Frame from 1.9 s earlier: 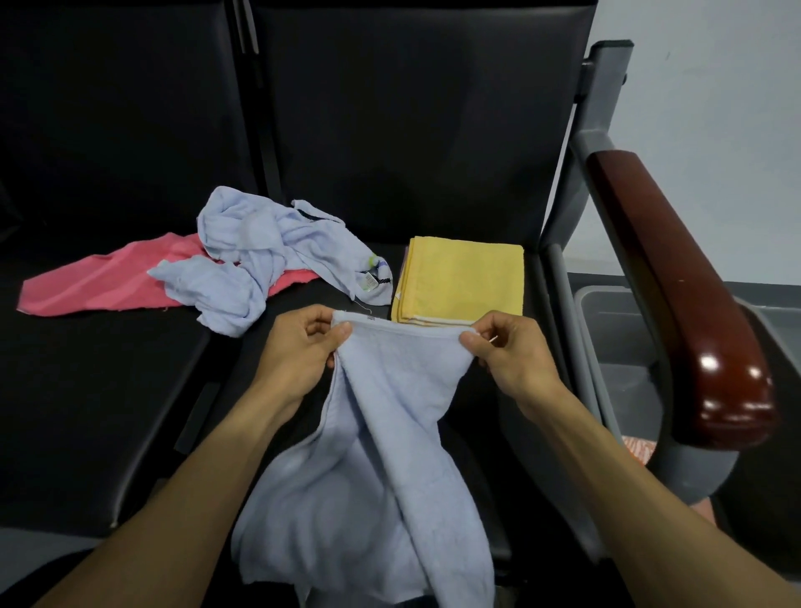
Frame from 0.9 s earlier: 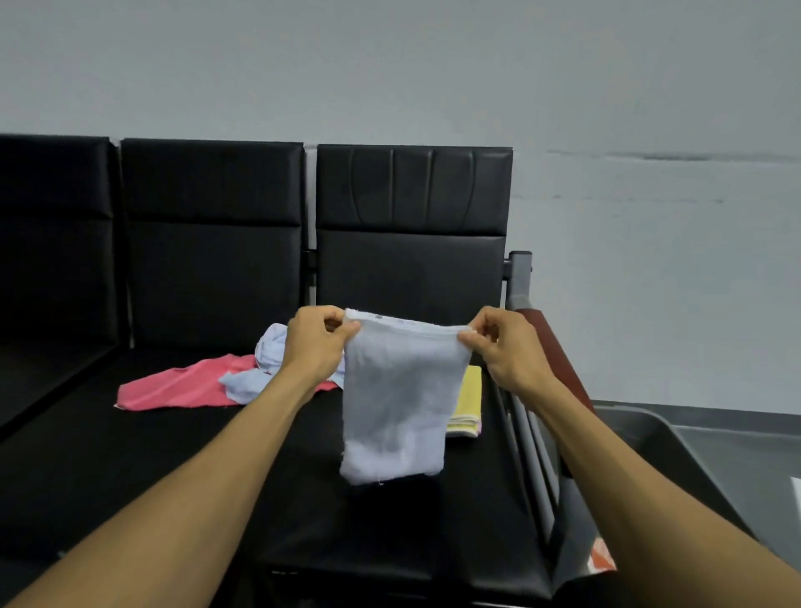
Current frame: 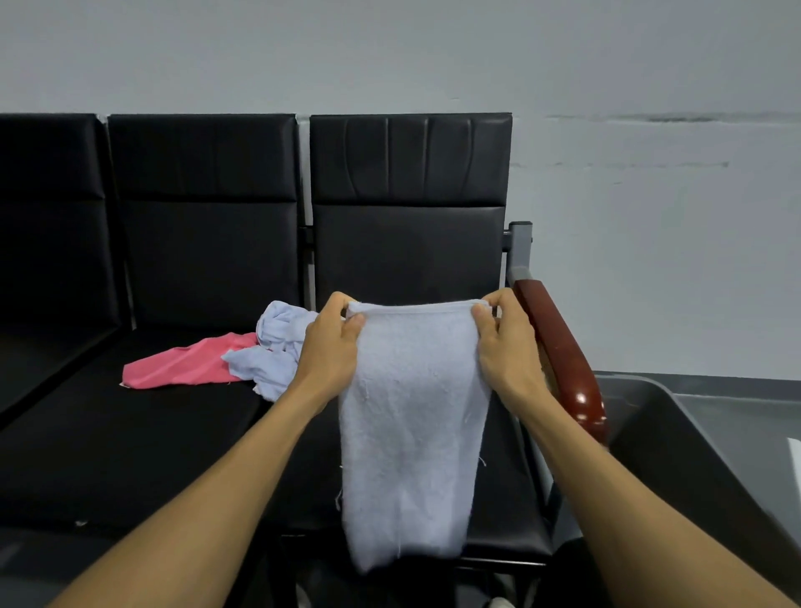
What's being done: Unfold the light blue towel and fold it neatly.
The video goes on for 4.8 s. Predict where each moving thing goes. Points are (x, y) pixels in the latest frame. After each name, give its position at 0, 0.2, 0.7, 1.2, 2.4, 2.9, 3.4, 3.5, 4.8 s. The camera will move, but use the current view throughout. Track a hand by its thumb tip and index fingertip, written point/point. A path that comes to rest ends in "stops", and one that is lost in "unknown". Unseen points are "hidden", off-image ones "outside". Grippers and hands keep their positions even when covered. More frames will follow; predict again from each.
light blue striped towel: (411, 436) (409, 470) (404, 485) (399, 471) (399, 471) (398, 470) (400, 469) (403, 470) (423, 389)
left hand: (355, 313)/(356, 321) (355, 352)/(350, 372) (364, 390)/(362, 404) (369, 388)/(372, 404) (371, 434)/(381, 414) (379, 430)/(380, 410) (394, 445)/(379, 419) (388, 427)/(383, 420) (409, 388)/(411, 358)
right hand: (484, 299)/(480, 312) (466, 344)/(466, 355) (445, 380)/(445, 391) (434, 389)/(436, 400) (437, 441)/(425, 416) (414, 428)/(417, 413) (406, 446)/(425, 420) (426, 438)/(425, 420) (448, 382)/(442, 357)

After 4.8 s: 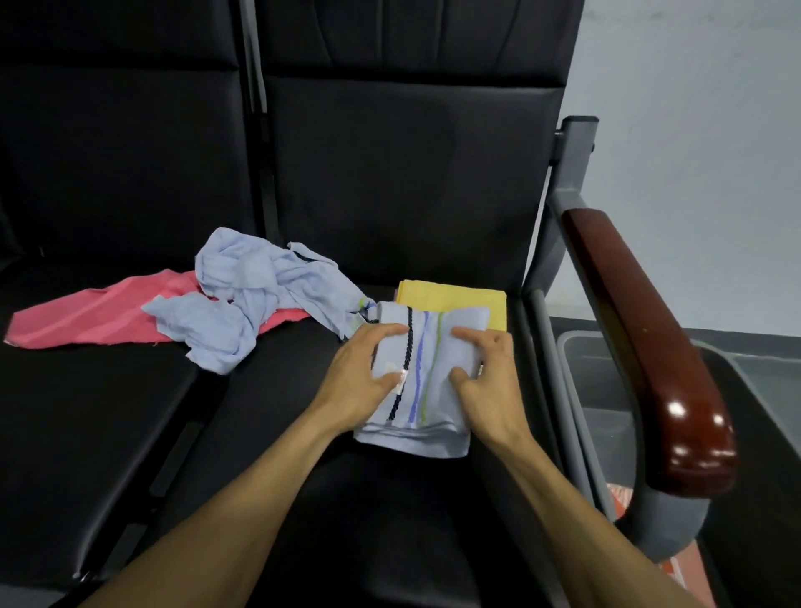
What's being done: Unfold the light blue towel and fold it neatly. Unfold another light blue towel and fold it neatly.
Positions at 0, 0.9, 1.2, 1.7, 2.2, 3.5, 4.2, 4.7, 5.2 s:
light blue striped towel: (423, 379) (439, 324) (440, 317) stops
light blue towel: (225, 316) (225, 316) (225, 316) (242, 317) (303, 334) (397, 422) (402, 417) (385, 413) (388, 422)
left hand: (403, 373)/(407, 328) (420, 330)/(418, 296) (276, 340)/(276, 323) (229, 342)/(240, 336) (358, 362)/(348, 338) (392, 377)/(383, 384) (413, 359)/(406, 366) (362, 358)/(369, 369) (400, 386)/(402, 370)
right hand: (461, 368)/(454, 329) (450, 320)/(455, 298) (312, 345)/(304, 319) (261, 366)/(259, 346) (357, 369)/(350, 359) (420, 360)/(404, 353) (437, 378)/(440, 377) (380, 419)/(407, 406) (402, 395)/(415, 384)

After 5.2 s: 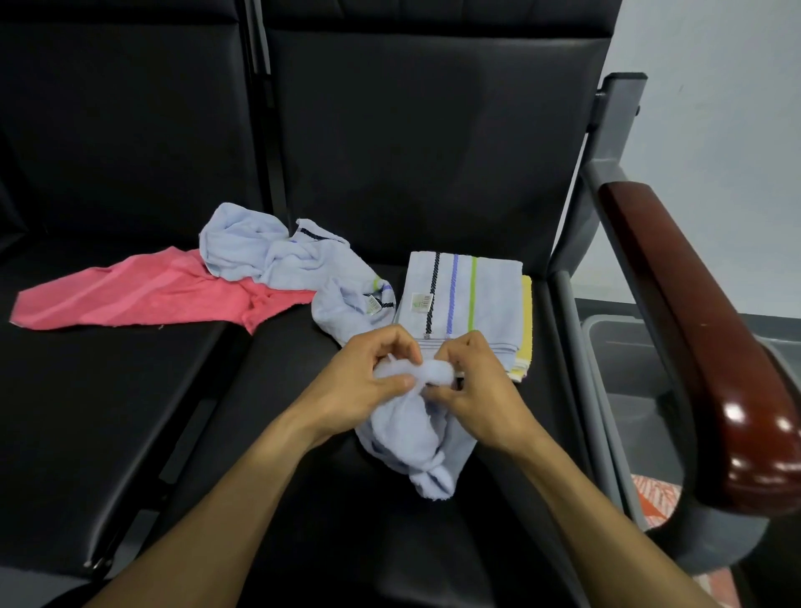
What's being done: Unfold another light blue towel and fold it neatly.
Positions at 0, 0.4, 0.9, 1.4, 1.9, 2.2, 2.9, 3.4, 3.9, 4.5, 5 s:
light blue towel: (404, 416) (403, 408) (403, 402) (401, 398) (406, 411) (413, 401) (398, 396) (407, 410) (374, 392) (386, 397) (402, 428)
left hand: (417, 382)/(421, 365) (378, 348)/(382, 356) (358, 340)/(360, 337) (360, 338)/(348, 344) (418, 350)/(385, 363) (387, 348)/(382, 356) (372, 307)/(371, 323) (407, 366)/(409, 372) (314, 309)/(320, 325) (329, 319)/(327, 339) (381, 345)/(354, 367)
right hand: (420, 390)/(434, 379) (418, 378)/(438, 363) (452, 358)/(447, 354) (474, 334)/(469, 356) (414, 350)/(417, 364) (474, 320)/(466, 342) (410, 397)/(438, 394) (413, 365)/(415, 355) (419, 408)/(428, 380) (436, 374)/(441, 374) (384, 381)/(390, 361)

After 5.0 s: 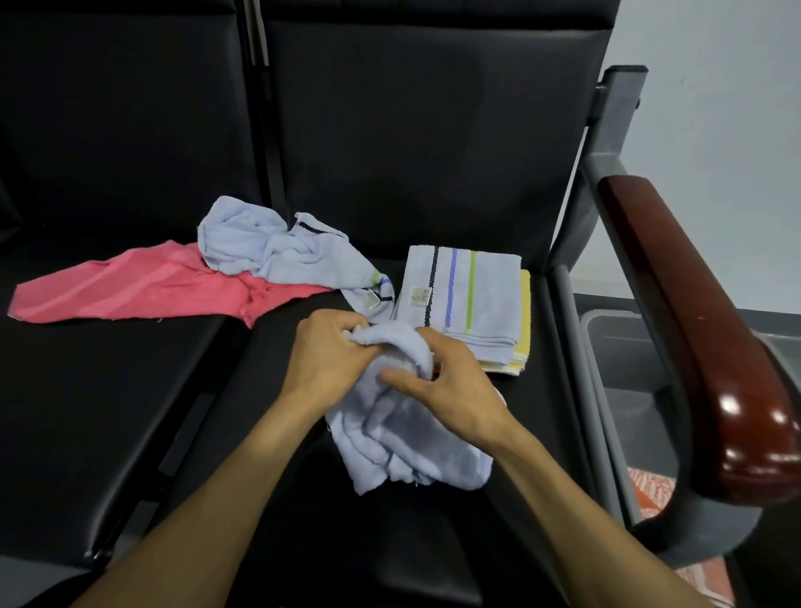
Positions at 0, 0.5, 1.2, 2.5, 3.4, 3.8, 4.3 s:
light blue towel: (400, 420) (387, 386) (380, 376) (413, 403) (410, 418) (411, 403) (416, 421)
left hand: (380, 338)/(352, 360) (323, 301)/(326, 300) (312, 304)/(302, 307) (366, 310)/(355, 340) (390, 346)/(421, 354) (339, 310)/(346, 311) (417, 384)/(408, 384)
right hand: (382, 373)/(388, 354) (443, 362)/(446, 366) (436, 367)/(441, 359) (460, 358)/(452, 350) (395, 373)/(397, 347) (466, 328)/(485, 367) (439, 361)/(439, 359)

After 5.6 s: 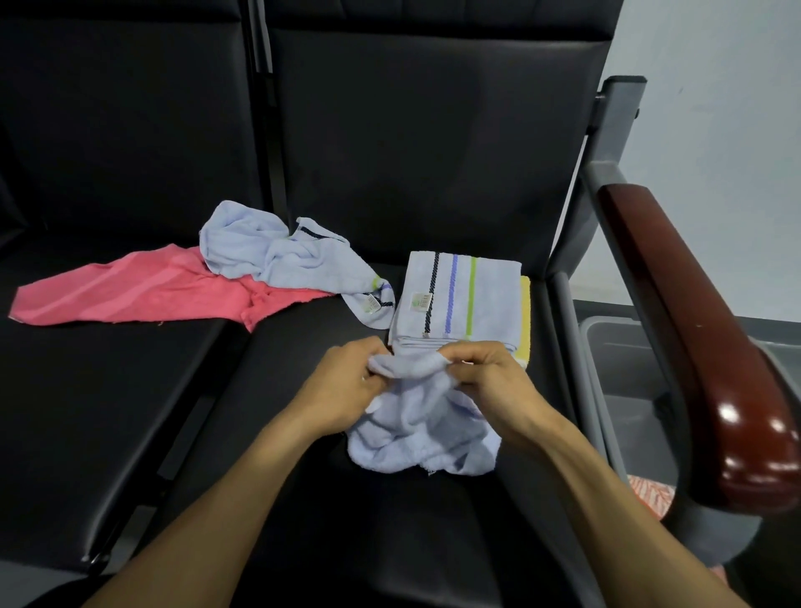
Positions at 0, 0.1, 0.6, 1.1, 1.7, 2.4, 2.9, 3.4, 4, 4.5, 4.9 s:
light blue towel: (416, 416) (412, 406) (402, 393) (399, 403) (408, 411) (416, 444) (423, 425) (408, 388) (402, 394) (408, 389) (372, 359)
left hand: (383, 373)/(385, 374) (364, 348)/(365, 347) (341, 319)/(333, 340) (376, 337)/(363, 351) (354, 341)/(354, 348) (427, 451)/(424, 458) (394, 355)/(373, 365) (308, 296)/(298, 323) (358, 317)/(356, 313) (311, 308)/(319, 317) (245, 282)/(255, 281)
right hand: (450, 375)/(420, 367) (453, 376)/(424, 364) (439, 329)/(441, 357) (401, 361)/(407, 339) (448, 383)/(447, 396) (454, 420)/(416, 430) (455, 353)/(446, 366) (514, 343)/(499, 345) (446, 342)/(430, 349) (494, 362)/(483, 361) (479, 338)/(491, 336)

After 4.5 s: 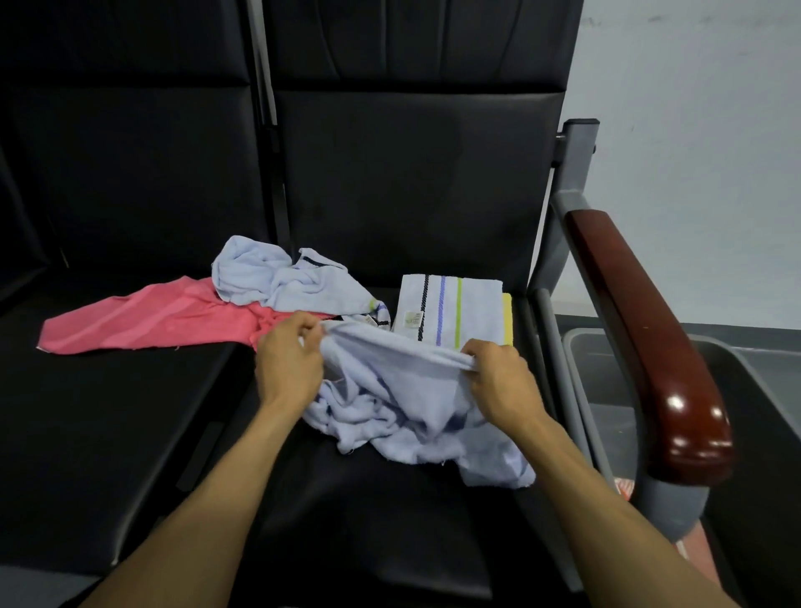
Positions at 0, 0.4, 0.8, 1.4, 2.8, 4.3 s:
light blue towel: (403, 395) (370, 369) (385, 388) (387, 393) (397, 404) (366, 402)
left hand: (315, 327)/(323, 334) (259, 305)/(267, 305) (310, 322)/(312, 322) (340, 361)/(351, 344) (416, 388)/(407, 362) (298, 344)/(295, 331)
right hand: (478, 369)/(469, 368) (464, 347)/(473, 345) (467, 346)/(466, 355) (446, 369)/(434, 353) (402, 383)/(411, 377) (443, 399)/(483, 390)

